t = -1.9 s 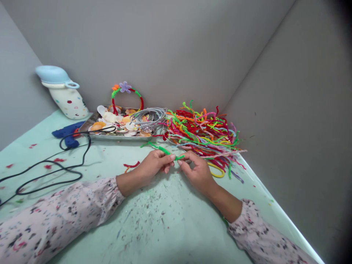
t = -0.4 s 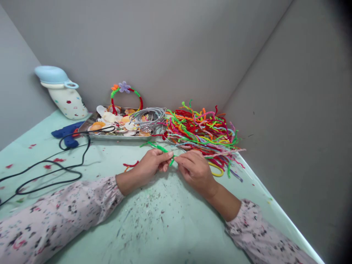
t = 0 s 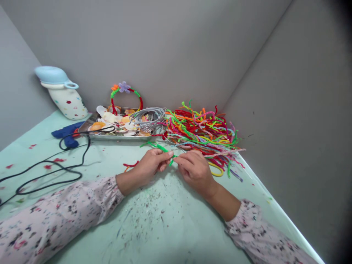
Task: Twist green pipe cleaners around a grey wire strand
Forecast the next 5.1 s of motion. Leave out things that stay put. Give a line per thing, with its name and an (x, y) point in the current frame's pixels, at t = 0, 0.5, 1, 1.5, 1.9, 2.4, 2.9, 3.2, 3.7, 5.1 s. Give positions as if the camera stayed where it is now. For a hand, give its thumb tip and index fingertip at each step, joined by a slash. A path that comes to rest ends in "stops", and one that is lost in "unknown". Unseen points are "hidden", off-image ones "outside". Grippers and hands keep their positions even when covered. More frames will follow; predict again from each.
right hand: (181, 163)/(173, 162) (181, 162)/(177, 159) (180, 161)/(179, 161) (180, 162)/(179, 164) (178, 163)/(178, 162) (178, 162)/(178, 164) (178, 163)/(178, 163) (179, 161)/(180, 165) (179, 162)/(178, 157) (180, 161)/(180, 162)

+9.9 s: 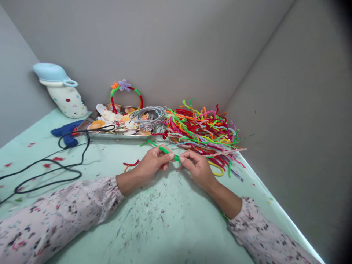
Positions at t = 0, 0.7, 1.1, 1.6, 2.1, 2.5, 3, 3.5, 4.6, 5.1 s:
right hand: (181, 158)/(180, 162) (180, 160)/(178, 161) (179, 161)/(178, 161) (179, 162)/(178, 162) (180, 162)/(178, 162) (180, 161)/(178, 162) (183, 158)/(183, 160) (183, 159)/(182, 161) (180, 157)/(178, 153) (181, 158)/(176, 157)

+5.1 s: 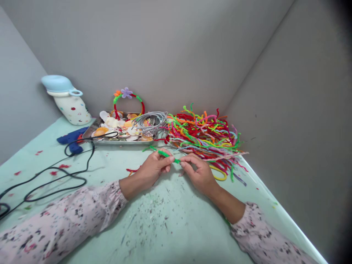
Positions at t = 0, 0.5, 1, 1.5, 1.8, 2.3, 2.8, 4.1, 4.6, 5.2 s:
grey wire headband wrapped with green pipe cleaner: (176, 161) (174, 159) (177, 163) (177, 162) (177, 162) (177, 160) (176, 161) (182, 157) (183, 158) (192, 168)
left hand: (175, 158)/(172, 158) (175, 156)/(172, 159) (177, 160)/(173, 161) (177, 160)/(174, 162) (177, 160)/(174, 162) (174, 155)/(174, 156) (169, 150)/(169, 159) (171, 156)/(170, 158) (172, 156)/(171, 157) (177, 164)/(182, 167)
right hand: (182, 163)/(178, 162) (185, 167)/(174, 164) (182, 161)/(182, 169) (179, 165)/(179, 171) (182, 163)/(181, 171) (182, 164)/(182, 171) (183, 165)/(184, 172) (193, 153)/(193, 151) (200, 148)/(197, 146) (202, 150)/(195, 154)

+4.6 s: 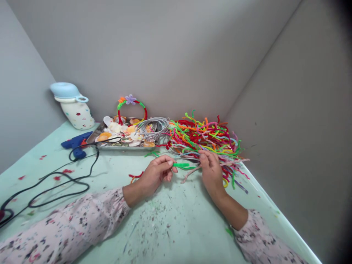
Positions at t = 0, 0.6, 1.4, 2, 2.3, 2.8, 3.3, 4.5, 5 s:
grey wire headband wrapped with green pipe cleaner: (185, 165) (195, 176) (198, 194) (188, 183) (191, 175) (188, 174) (189, 174) (186, 198) (186, 198)
left hand: (175, 163)/(174, 165) (179, 172)/(184, 175) (177, 164)/(177, 166) (167, 153)/(167, 152) (171, 160)/(173, 165) (187, 180)/(187, 180) (179, 169)/(183, 172) (163, 149)/(163, 152) (178, 145)/(176, 146)
right hand: (202, 155)/(199, 153) (204, 157)/(197, 161) (199, 163)/(194, 163) (193, 162)/(188, 162) (200, 158)/(197, 157) (194, 160)/(191, 160) (197, 156)/(193, 158) (198, 163)/(193, 162) (206, 157)/(204, 145)

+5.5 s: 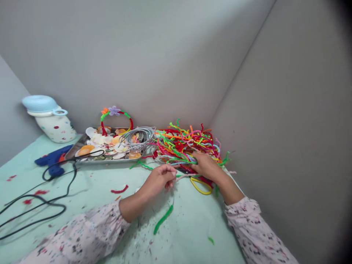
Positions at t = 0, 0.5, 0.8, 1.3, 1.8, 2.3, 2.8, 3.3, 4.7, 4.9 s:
bunch of multicolored pipe cleaners: (193, 161) (188, 159) (171, 170) (156, 158) (156, 159) (155, 159) (155, 160) (155, 160) (154, 157) (154, 157)
left hand: (178, 173)/(177, 174) (184, 177)/(184, 168) (177, 167)/(181, 163) (154, 145)/(161, 148) (154, 146)/(159, 149) (155, 146)/(159, 149) (156, 146)/(157, 151) (158, 149)/(159, 151) (158, 145)/(154, 144) (156, 144)/(152, 142)
right hand: (192, 164)/(190, 158) (193, 164)/(191, 158) (178, 176)/(173, 169) (187, 169)/(182, 155) (178, 171)/(173, 171) (176, 171)/(175, 171) (176, 171)/(177, 170) (170, 171)/(165, 171) (179, 166)/(182, 174) (182, 165)/(185, 173)

